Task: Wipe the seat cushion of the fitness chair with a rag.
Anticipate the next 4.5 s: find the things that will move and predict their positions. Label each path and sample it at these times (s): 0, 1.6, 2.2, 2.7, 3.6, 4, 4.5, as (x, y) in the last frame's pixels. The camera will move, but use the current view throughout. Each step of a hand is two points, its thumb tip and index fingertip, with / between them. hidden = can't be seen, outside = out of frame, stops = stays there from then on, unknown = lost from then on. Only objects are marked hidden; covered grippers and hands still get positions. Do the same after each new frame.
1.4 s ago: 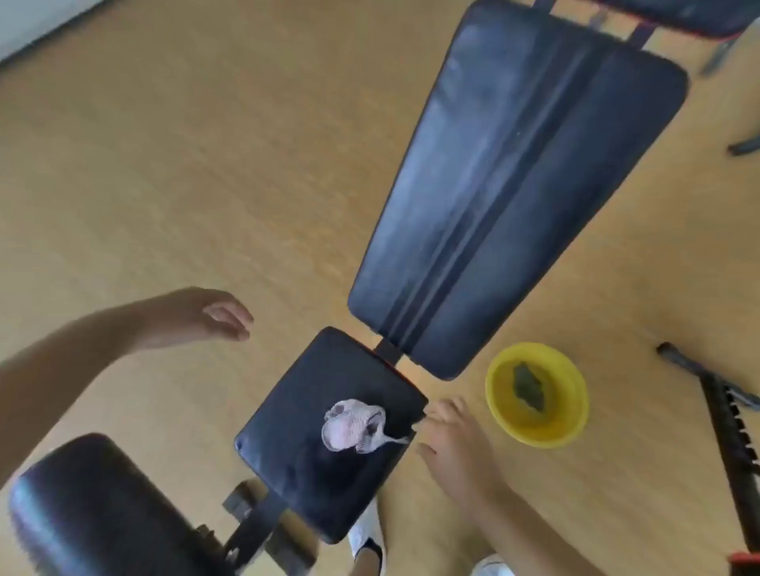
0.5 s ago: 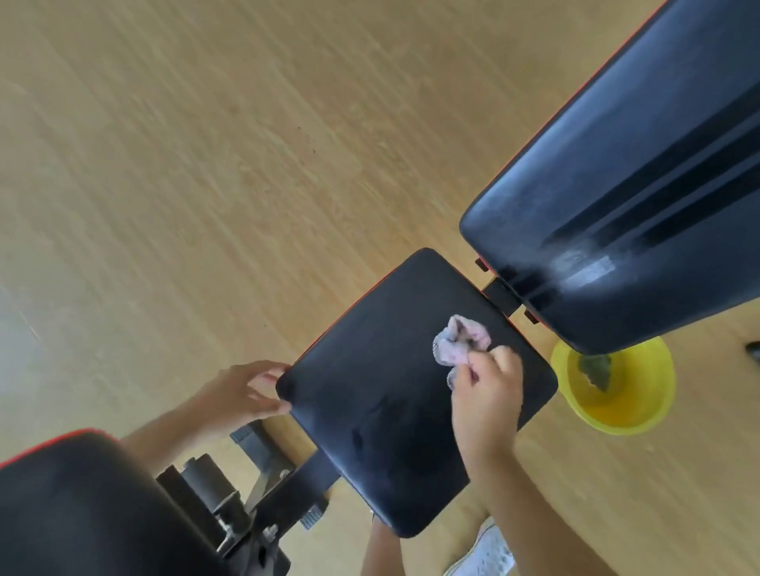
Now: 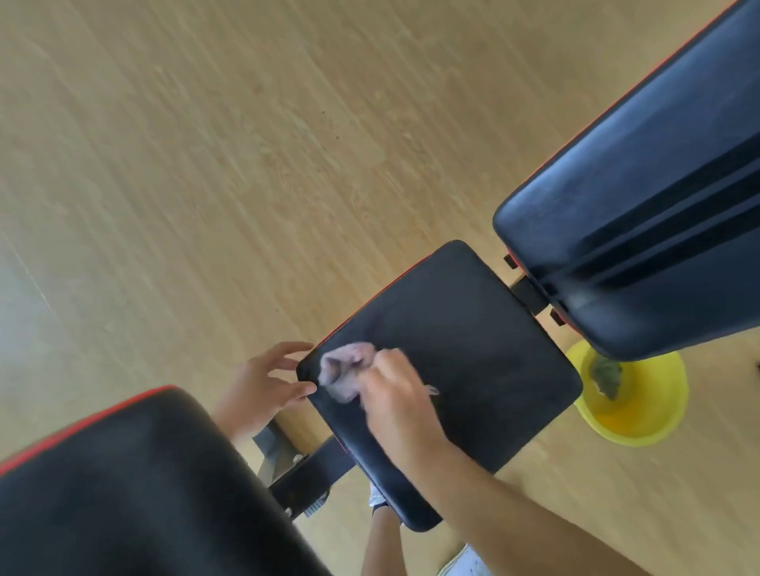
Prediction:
pale pink rag: (346, 369) (496, 401) (411, 489) (350, 315) (528, 319) (537, 336) (481, 482)
left hand: (309, 387)/(315, 351) (318, 376)/(322, 353) (316, 374)/(317, 355) (311, 391)/(303, 356) (307, 380)/(303, 371) (305, 378)/(301, 370) (307, 378)/(301, 364)
right hand: (381, 380)/(367, 378) (453, 468)/(449, 467) (442, 468)/(443, 493) (363, 307)/(382, 305) (526, 325)/(564, 333) (542, 343)/(570, 359) (462, 492)/(461, 503)

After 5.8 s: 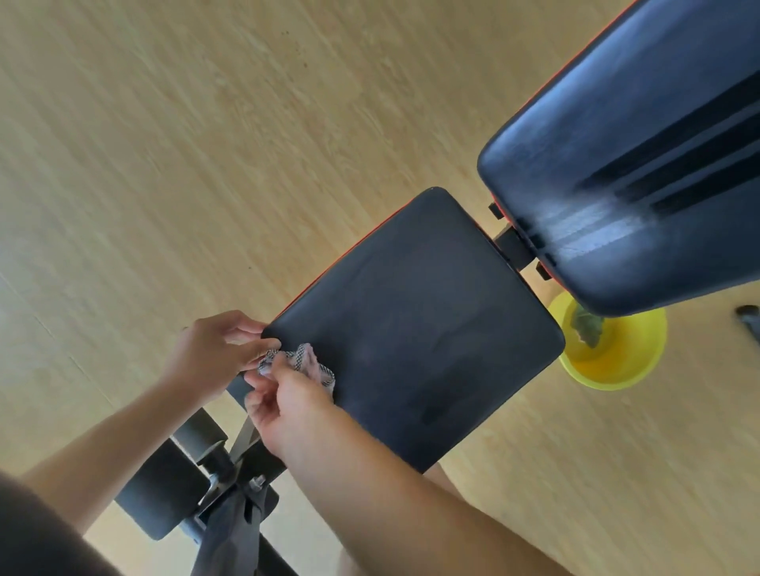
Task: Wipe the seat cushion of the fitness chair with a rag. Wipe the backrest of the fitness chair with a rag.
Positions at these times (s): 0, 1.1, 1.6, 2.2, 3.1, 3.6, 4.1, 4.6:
pale pink rag: (302, 367) outside outside outside outside outside outside outside
left hand: (277, 348)/(266, 337) outside outside outside outside outside outside outside
right hand: (270, 354)/(268, 362) outside outside outside outside outside outside outside

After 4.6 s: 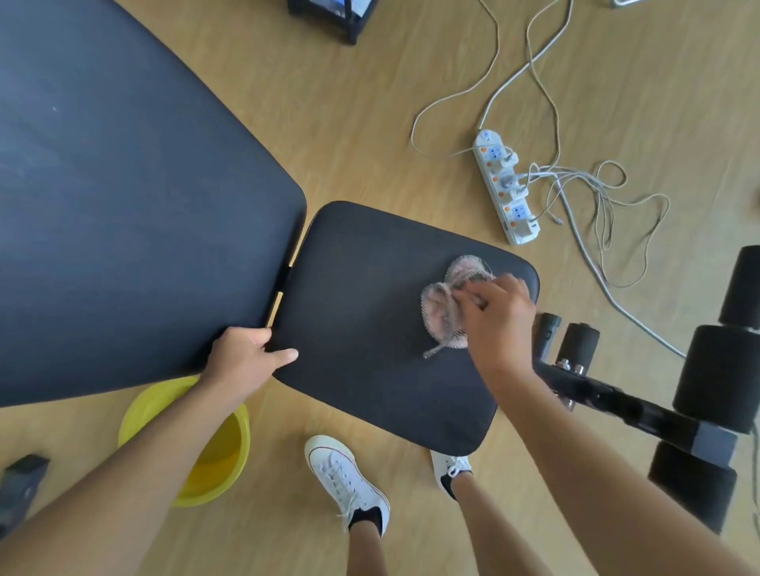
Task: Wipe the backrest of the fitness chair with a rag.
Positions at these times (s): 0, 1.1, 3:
pale pink rag: (452, 304) (487, 268) (323, 379)
left hand: (297, 349)/(263, 329) (295, 350)/(270, 354) (287, 351)/(259, 366)
right hand: (459, 299)/(462, 307) (482, 245)/(510, 260) (351, 397)/(343, 398)

